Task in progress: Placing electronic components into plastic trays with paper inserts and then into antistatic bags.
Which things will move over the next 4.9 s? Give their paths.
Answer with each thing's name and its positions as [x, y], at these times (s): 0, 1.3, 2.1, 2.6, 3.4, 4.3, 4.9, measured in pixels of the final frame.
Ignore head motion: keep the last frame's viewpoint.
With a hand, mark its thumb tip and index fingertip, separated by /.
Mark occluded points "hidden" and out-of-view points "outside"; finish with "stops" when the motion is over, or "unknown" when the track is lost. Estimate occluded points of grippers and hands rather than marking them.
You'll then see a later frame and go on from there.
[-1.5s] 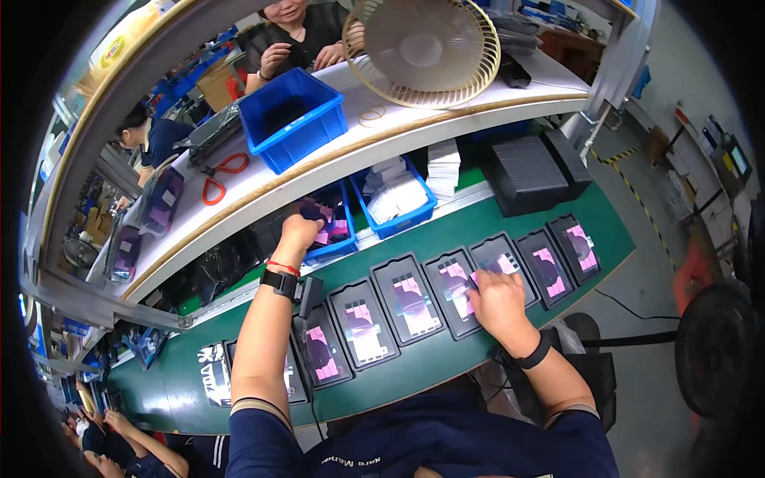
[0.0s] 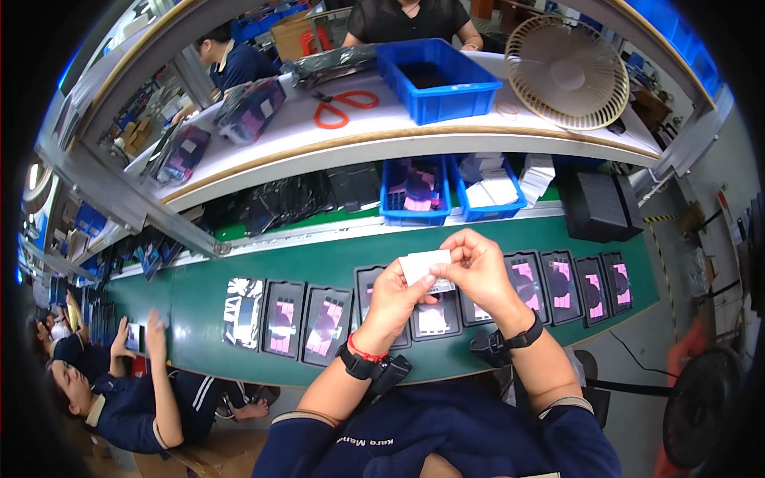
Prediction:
stack of white paper cards: [427, 268] [283, 332] [328, 325] [371, 309] [413, 306] [432, 287] [479, 286]
left hand: [431, 276]/[430, 261] [271, 343]/[263, 332] [320, 333]/[312, 311] [366, 314]/[366, 300] [413, 311]/[414, 289] [438, 292]/[439, 274] [486, 292]/[488, 279]
right hand: [435, 266]/[441, 253] [296, 299]/[290, 285] [338, 325]/[334, 312] [390, 304]/[388, 287] [429, 307]/[425, 290] [491, 285]/[497, 272] [521, 291]/[526, 286]

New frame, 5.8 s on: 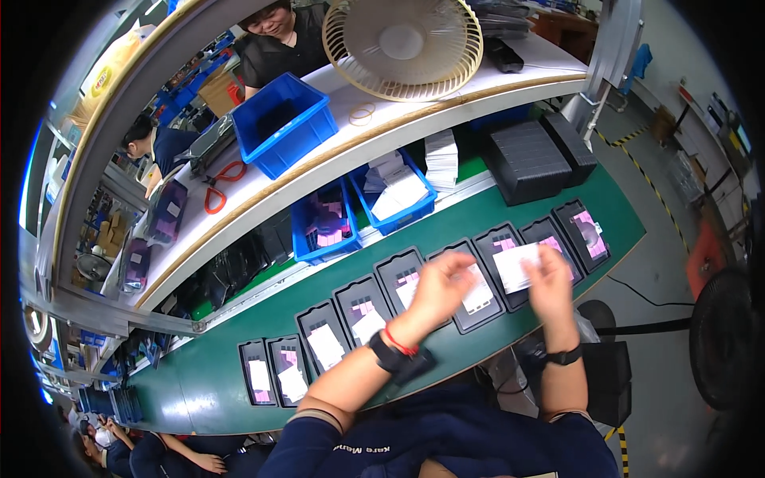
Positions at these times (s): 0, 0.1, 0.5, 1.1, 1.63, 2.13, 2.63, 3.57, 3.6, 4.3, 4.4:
black plastic tray: [257, 372] [257, 372] [257, 372] [257, 372] [257, 372] [257, 372] [257, 372] [235, 418] [236, 417] [212, 386] [210, 389]
black plastic tray: [466, 287] [466, 287] [466, 287] [404, 308] stops
black plastic tray: [506, 263] [506, 263] [506, 263] [450, 288] [442, 288] stops
black plastic tray: [550, 251] [550, 251] [550, 251] [501, 275] [494, 276] stops
black plastic tray: [583, 235] [583, 235] [579, 230] [533, 243] [531, 249] [538, 243] [518, 259] stops
white paper card: [259, 375] [259, 375] [259, 375] [259, 375] [259, 375] [259, 375] [259, 375] [245, 413] [245, 412] hidden hidden
white paper card: [475, 290] [475, 290] [475, 290] [409, 312] stops
white paper card: [514, 270] [510, 266] [510, 266] [454, 291] [448, 294] stops
stack of white paper cards: [524, 262] [557, 247] [553, 255] [505, 275] [499, 277] stops
white paper card: hidden hidden hidden [543, 252] [543, 246] [542, 242] [523, 261] stops
component in antistatic bag: hidden hidden hidden hidden hidden hidden hidden [161, 361] [160, 362] [199, 388] [197, 393]
left hand: [464, 265]/[461, 256] [432, 224]/[423, 216] [410, 187]/[379, 190] [400, 188]/[379, 182] [390, 193]/[382, 189] [339, 303]/[337, 288] [235, 303]/[219, 273] [185, 372]/[179, 352] [184, 375]/[178, 355] [245, 414]/[227, 392] [246, 414]/[227, 391]
right hand: [519, 265]/[522, 255] [552, 247]/[554, 240] [573, 247]/[601, 224] [526, 269]/[562, 241] [504, 262]/[526, 228] [553, 248]/[558, 241] [311, 309]/[302, 287] [260, 424]/[256, 424] [260, 422]/[255, 422] [241, 293]/[222, 280] [239, 295]/[222, 284]

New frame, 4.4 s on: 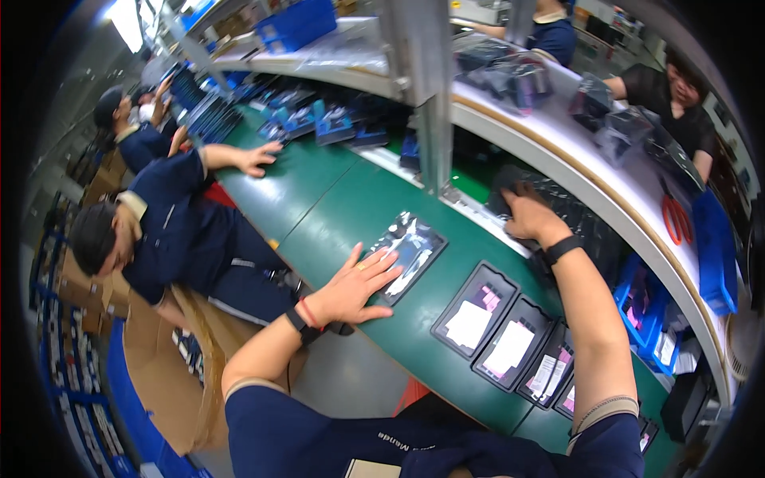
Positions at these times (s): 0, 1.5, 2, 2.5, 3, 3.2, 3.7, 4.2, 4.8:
black plastic tray: [405, 258] [433, 271] [433, 271] [433, 271] [422, 264] [394, 244] stops
black plastic tray: [475, 310] [475, 310] [475, 310] [475, 310] [437, 276] [417, 261] [405, 248] stops
black plastic tray: [513, 342] [513, 342] [513, 342] [519, 341] [474, 294] [458, 278] [471, 284] stops
black plastic tray: [549, 367] [549, 367] [549, 367] [555, 364] [501, 310] [486, 288] stops
black plastic tray: [571, 392] [571, 392] [571, 392] [571, 392] [571, 392] [571, 392] [526, 313] [541, 318] [541, 318]
black plastic tray: [602, 412] [602, 412] [602, 412] [602, 412] [602, 412] [602, 412] [549, 342] [560, 353] [560, 353]
black plastic tray: [623, 426] [623, 426] [623, 426] [623, 426] [623, 426] [623, 426] [581, 374] [600, 388] [600, 388]
black plastic tray: [629, 445] [629, 445] [629, 445] [629, 445] [629, 445] [629, 445] [595, 401] [629, 417] [629, 417]
black plastic tray: [641, 452] [641, 452] [641, 452] [641, 452] [641, 452] [641, 448] [625, 416] [648, 421] [648, 421]
white paper card: [585, 389] [585, 389] [585, 389] [585, 389] [585, 389] [585, 389] [516, 312] [510, 309] hidden
white paper card: [602, 416] [602, 416] [602, 416] [602, 416] [602, 416] [602, 416] [547, 348] [556, 355] [556, 355]
white paper card: [617, 431] [617, 431] [617, 431] [617, 431] [617, 431] [617, 431] [574, 376] [586, 386] [586, 386]
stack of white paper cards: [626, 447] [626, 447] [626, 447] [626, 447] [626, 447] [626, 447] [595, 405] hidden hidden
white paper card: [639, 455] [639, 455] [639, 455] [639, 455] [639, 455] [635, 446] [621, 421] hidden hidden
component in antistatic bag: [403, 255] [435, 271] [435, 271] [435, 271] [424, 262] [394, 243] [388, 239] stops
component in antistatic bag: [509, 195] [480, 307] [480, 307] [480, 307] [444, 278] [424, 262] [411, 249] stops
component in antistatic bag: hidden [525, 196] [523, 334] [516, 336] [462, 282] [444, 265] [457, 271] stops
component in antistatic bag: hidden hidden [547, 201] [556, 360] [501, 305] [484, 284] stops
component in antistatic bag: hidden hidden hidden hidden hidden hidden hidden [550, 210] [559, 313]
left hand: [390, 310]/[400, 269] [513, 199]/[526, 188] [496, 355]/[522, 333] [489, 382]/[513, 349] [455, 339]/[474, 306] [440, 317]/[457, 285] [495, 253]/[524, 221] [518, 215]/[538, 195] [506, 353]/[534, 323]
right hand: [517, 224]/[507, 189] [526, 232]/[539, 184] [546, 218]/[541, 203] [521, 403]/[551, 365] [611, 394]/[636, 378] [639, 440]/[652, 443] [617, 416]/[638, 415] [596, 277]/[599, 249] [602, 269]/[601, 263]

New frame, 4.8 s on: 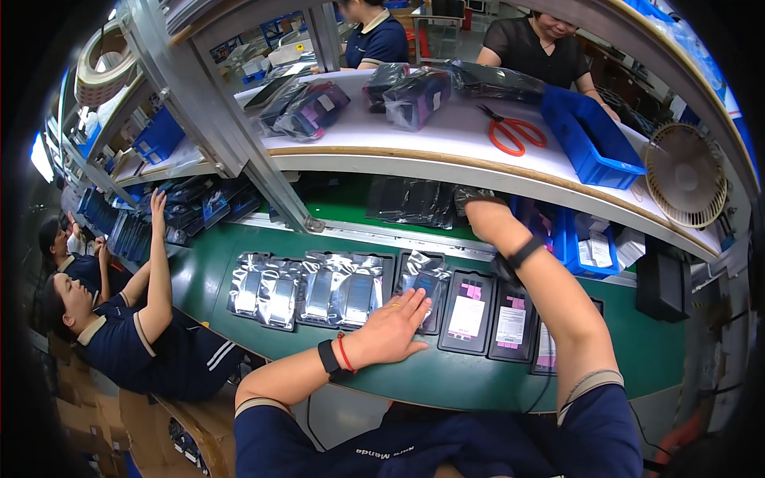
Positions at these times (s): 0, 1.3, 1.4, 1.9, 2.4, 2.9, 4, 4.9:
black plastic tray: [281, 294] [281, 294] [281, 294] [281, 294] [281, 294] [281, 294] [281, 294] [211, 280]
black plastic tray: [323, 289] [323, 289] [323, 289] [323, 289] [323, 289] [323, 289] [323, 289] [231, 283]
black plastic tray: [365, 292] [365, 292] [365, 292] [365, 292] [365, 292] [365, 292] [365, 292] [264, 278]
black plastic tray: [422, 293] [422, 293] [422, 293] [422, 293] [422, 293] [422, 293] [459, 316] [299, 285]
black plastic tray: [467, 312] [467, 312] [467, 312] [467, 312] [467, 312] [467, 312] [487, 320] [346, 294]
black plastic tray: [513, 321] [513, 321] [513, 321] [513, 321] [560, 335] [543, 332] [545, 329] [394, 306]
black plastic tray: [547, 343] [547, 343] [547, 343] [547, 343] [547, 343] [547, 343] [547, 343] [444, 323]
component in antistatic bag: [281, 293] [281, 293] [281, 293] [281, 293] [281, 293] [281, 293] [281, 293] [209, 280]
component in antistatic bag: [323, 287] [323, 287] [323, 287] [323, 287] [323, 287] [323, 287] [323, 287] [235, 274]
component in antistatic bag: [360, 290] [360, 290] [360, 290] [360, 290] [360, 290] [360, 290] [360, 290] [263, 277]
component in antistatic bag: [422, 282] [469, 315] [469, 315] [469, 315] [469, 315] [469, 315] [465, 316] [298, 284]
component in antistatic bag: hidden [404, 209] [423, 206] [552, 316] [549, 329] [536, 326] [531, 321] [393, 303]
component in antistatic bag: hidden hidden hidden [381, 195] [503, 311] [489, 322] [477, 316] [347, 290]
component in antistatic bag: hidden hidden hidden hidden hidden hidden [605, 329] [441, 322]
left hand: [418, 339]/[427, 301] [390, 223]/[397, 192] [390, 221]/[400, 190] [367, 201]/[384, 182] [494, 345]/[504, 317] [443, 256]/[454, 234] [532, 371]/[550, 338] [347, 322]/[355, 303]
right hand: [477, 221]/[475, 216] [416, 229]/[405, 204] [430, 236]/[419, 224] [545, 343]/[547, 322] [528, 373]/[544, 337] [507, 371]/[525, 335] [591, 328]/[596, 332] [458, 321]/[467, 307]

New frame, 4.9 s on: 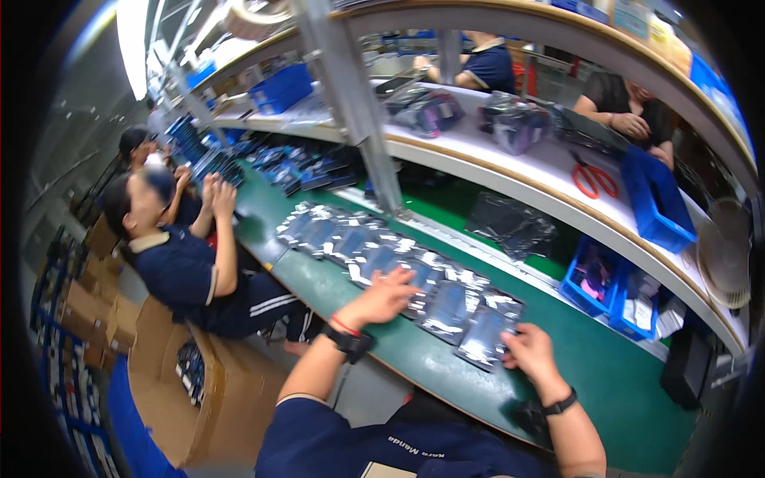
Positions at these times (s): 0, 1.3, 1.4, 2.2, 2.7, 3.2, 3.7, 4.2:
black plastic tray: [349, 240] [292, 220] stops
black plastic tray: [377, 258] [301, 219] stops
black plastic tray: [414, 281] [317, 230] stops
black plastic tray: [452, 305] [346, 246] stops
black plastic tray: [490, 332] [417, 290] stops
component in antistatic bag: [349, 239] [293, 219] stops
component in antistatic bag: [377, 257] [301, 218] stops
component in antistatic bag: [452, 302] [377, 263] stops
component in antistatic bag: [414, 280] [346, 244] stops
component in antistatic bag: [489, 330] [417, 289] stops
black plastic tray: hidden hidden hidden hidden hidden hidden [528, 367] [541, 340]
black plastic tray: hidden hidden hidden [630, 364] [555, 354] [567, 368] [598, 383] [580, 386]
left hand: [403, 308]/[417, 294] [683, 370]/[668, 365] [679, 372]/[668, 368] [591, 390]/[603, 368] [541, 356]/[535, 358] [504, 338]/[493, 335] [532, 358]/[516, 363] [573, 386]/[558, 389]
right hand: [502, 337]/[513, 329] [686, 360]/[691, 349] [686, 361]/[691, 350] [623, 365]/[628, 365] [550, 353]/[554, 364] [568, 362]/[567, 372] [603, 378]/[598, 386] [582, 384]/[579, 391]

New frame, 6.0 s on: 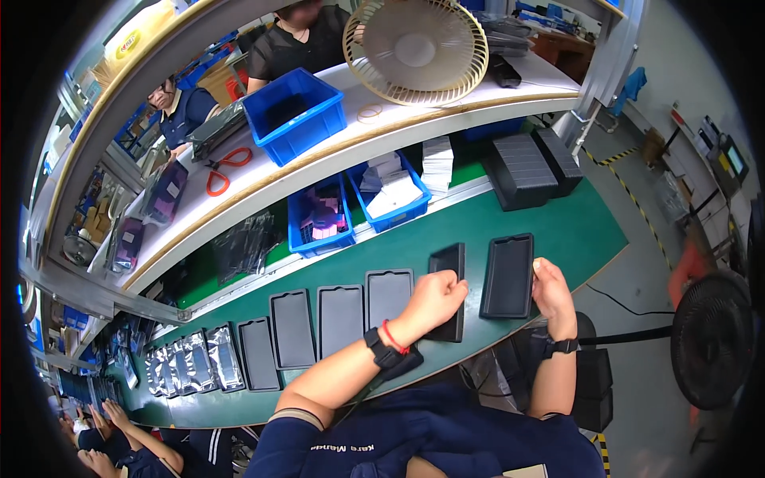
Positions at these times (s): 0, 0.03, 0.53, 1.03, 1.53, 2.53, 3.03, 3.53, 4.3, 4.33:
black plastic tray: [446, 292] [446, 294] [421, 293] stops
black plastic tray: [508, 276] [507, 276] [471, 290] stops
black plastic tray: hidden hidden hidden hidden [488, 187] [511, 255] [489, 242] [595, 234] [546, 251] [546, 251]
left hand: [466, 284]/[450, 295] [468, 288]/[453, 295] [480, 255]/[470, 249] [513, 182]/[505, 187] [496, 231]/[484, 212] [512, 275]/[506, 275] [493, 257]/[484, 260] [465, 325]/[472, 302] [327, 359]/[322, 346] [321, 363]/[317, 350]
right hand: [533, 259]/[530, 272] [531, 259]/[529, 272] [535, 174]/[539, 161] [517, 170]/[515, 155] [500, 195]/[502, 197] [519, 260]/[519, 268] [569, 238]/[574, 233] [602, 247]/[608, 230] [344, 210]/[348, 191] [342, 209]/[344, 188]

